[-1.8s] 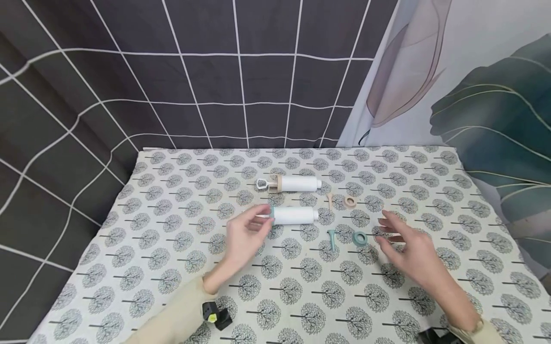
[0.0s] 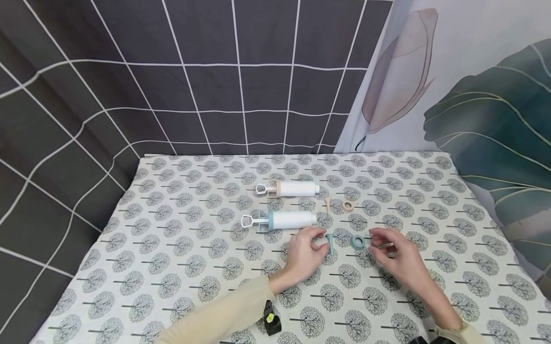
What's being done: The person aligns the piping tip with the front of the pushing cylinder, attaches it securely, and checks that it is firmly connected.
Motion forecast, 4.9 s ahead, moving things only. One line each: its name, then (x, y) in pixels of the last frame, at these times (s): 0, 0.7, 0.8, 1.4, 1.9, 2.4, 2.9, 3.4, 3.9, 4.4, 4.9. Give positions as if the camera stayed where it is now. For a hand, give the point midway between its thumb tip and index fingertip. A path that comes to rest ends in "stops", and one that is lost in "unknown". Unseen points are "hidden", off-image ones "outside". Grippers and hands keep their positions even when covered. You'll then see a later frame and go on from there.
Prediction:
right hand: (375, 244) (373, 244) (372, 245) (365, 243) (363, 244) (363, 244) (366, 244) (369, 244) (370, 246) (368, 247) (365, 247)

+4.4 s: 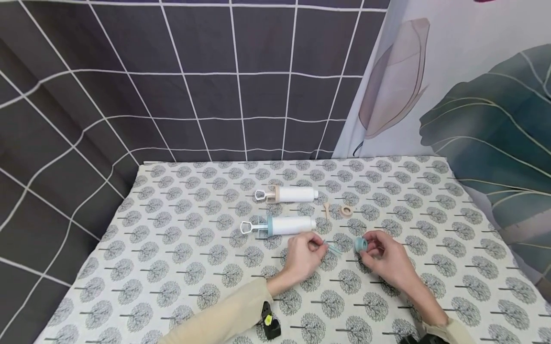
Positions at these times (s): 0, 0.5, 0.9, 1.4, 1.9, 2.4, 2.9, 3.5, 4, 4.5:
long teal piping tip: (332, 249) (335, 246) (334, 244) (333, 242) (336, 242) (336, 242) (337, 243) (342, 245) (349, 247) (350, 252)
teal coupler ring: (361, 246) (360, 245) (357, 244) (353, 244) (351, 244) (348, 245) (345, 245) (342, 244) stops
right hand: (368, 251) (365, 251) (363, 251) (359, 251) (355, 250) (353, 252) (350, 252) (348, 251) stops

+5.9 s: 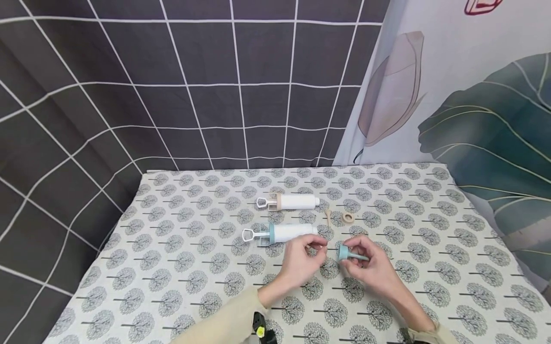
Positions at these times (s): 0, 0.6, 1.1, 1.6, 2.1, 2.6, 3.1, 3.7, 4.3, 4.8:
left hand: (331, 248) (317, 234) (308, 228) (302, 224) (300, 226) (299, 229) (299, 231) (298, 232) (297, 234) (297, 240)

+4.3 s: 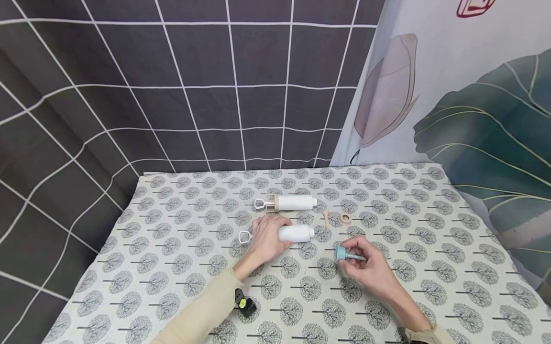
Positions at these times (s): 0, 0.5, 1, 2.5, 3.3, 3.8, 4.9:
white piping cylinder with teal collar: (280, 234) (280, 239) (283, 243) (291, 251) stops
left hand: (295, 235) (294, 241) (297, 246) (305, 254) stops

